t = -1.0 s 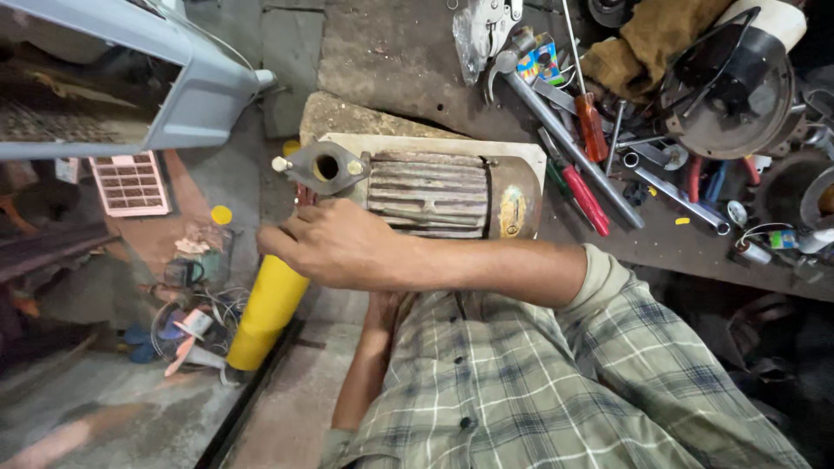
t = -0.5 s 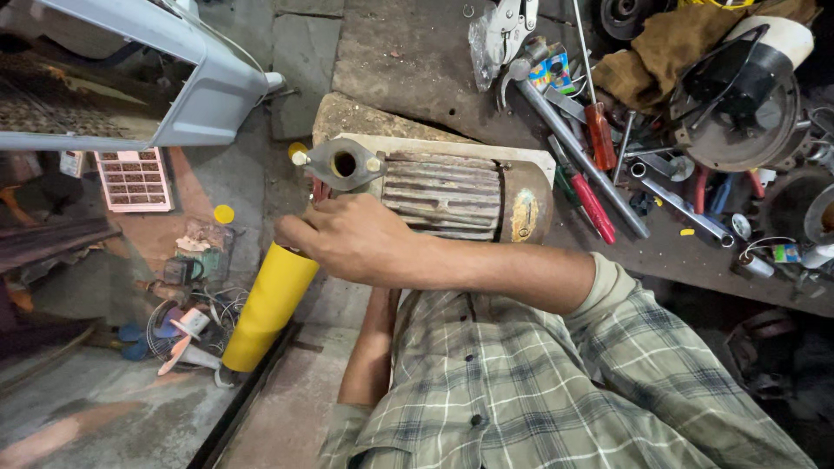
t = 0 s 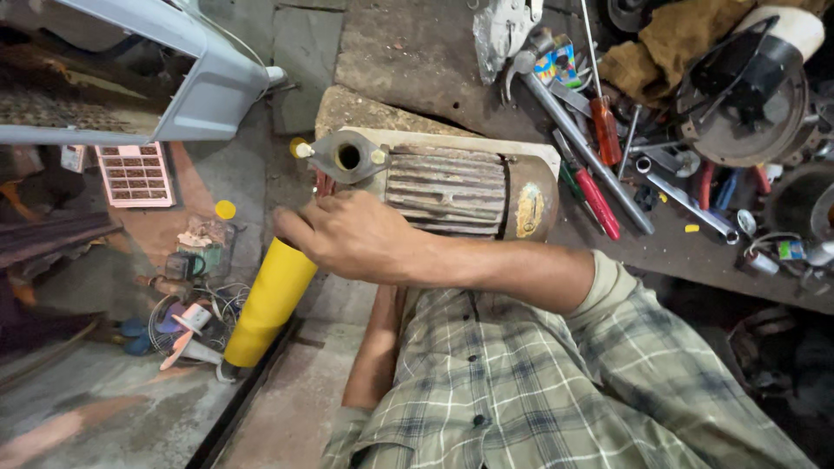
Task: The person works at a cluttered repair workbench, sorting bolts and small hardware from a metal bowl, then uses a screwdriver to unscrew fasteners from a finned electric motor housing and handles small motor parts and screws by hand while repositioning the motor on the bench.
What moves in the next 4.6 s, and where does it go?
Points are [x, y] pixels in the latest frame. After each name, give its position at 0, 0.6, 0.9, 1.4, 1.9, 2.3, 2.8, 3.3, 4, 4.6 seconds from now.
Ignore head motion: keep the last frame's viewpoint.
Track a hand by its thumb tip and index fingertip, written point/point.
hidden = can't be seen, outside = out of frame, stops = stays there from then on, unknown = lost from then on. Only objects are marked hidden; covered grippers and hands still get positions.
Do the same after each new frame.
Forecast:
thin metal bolt: hidden [297, 231] [244, 233] [258, 223] [257, 229] [255, 231] [279, 208] [415, 230] [424, 242] [428, 258]
left hand: [389, 213]/[402, 205] [395, 211]/[408, 202] [398, 209]/[412, 201] [399, 210]/[412, 203] [396, 205]/[409, 197] [373, 211]/[383, 201] [279, 227]/[271, 210] [406, 244]/[413, 223] [412, 262]/[419, 240] [415, 273]/[418, 257]
right hand: [308, 237]/[294, 218] [294, 230]/[298, 212] [226, 231]/[254, 230] [252, 226]/[279, 222] [252, 232]/[277, 226] [253, 229]/[276, 222] [293, 168]/[267, 146] [424, 232]/[424, 209] [446, 257]/[429, 243] [450, 263]/[442, 249]

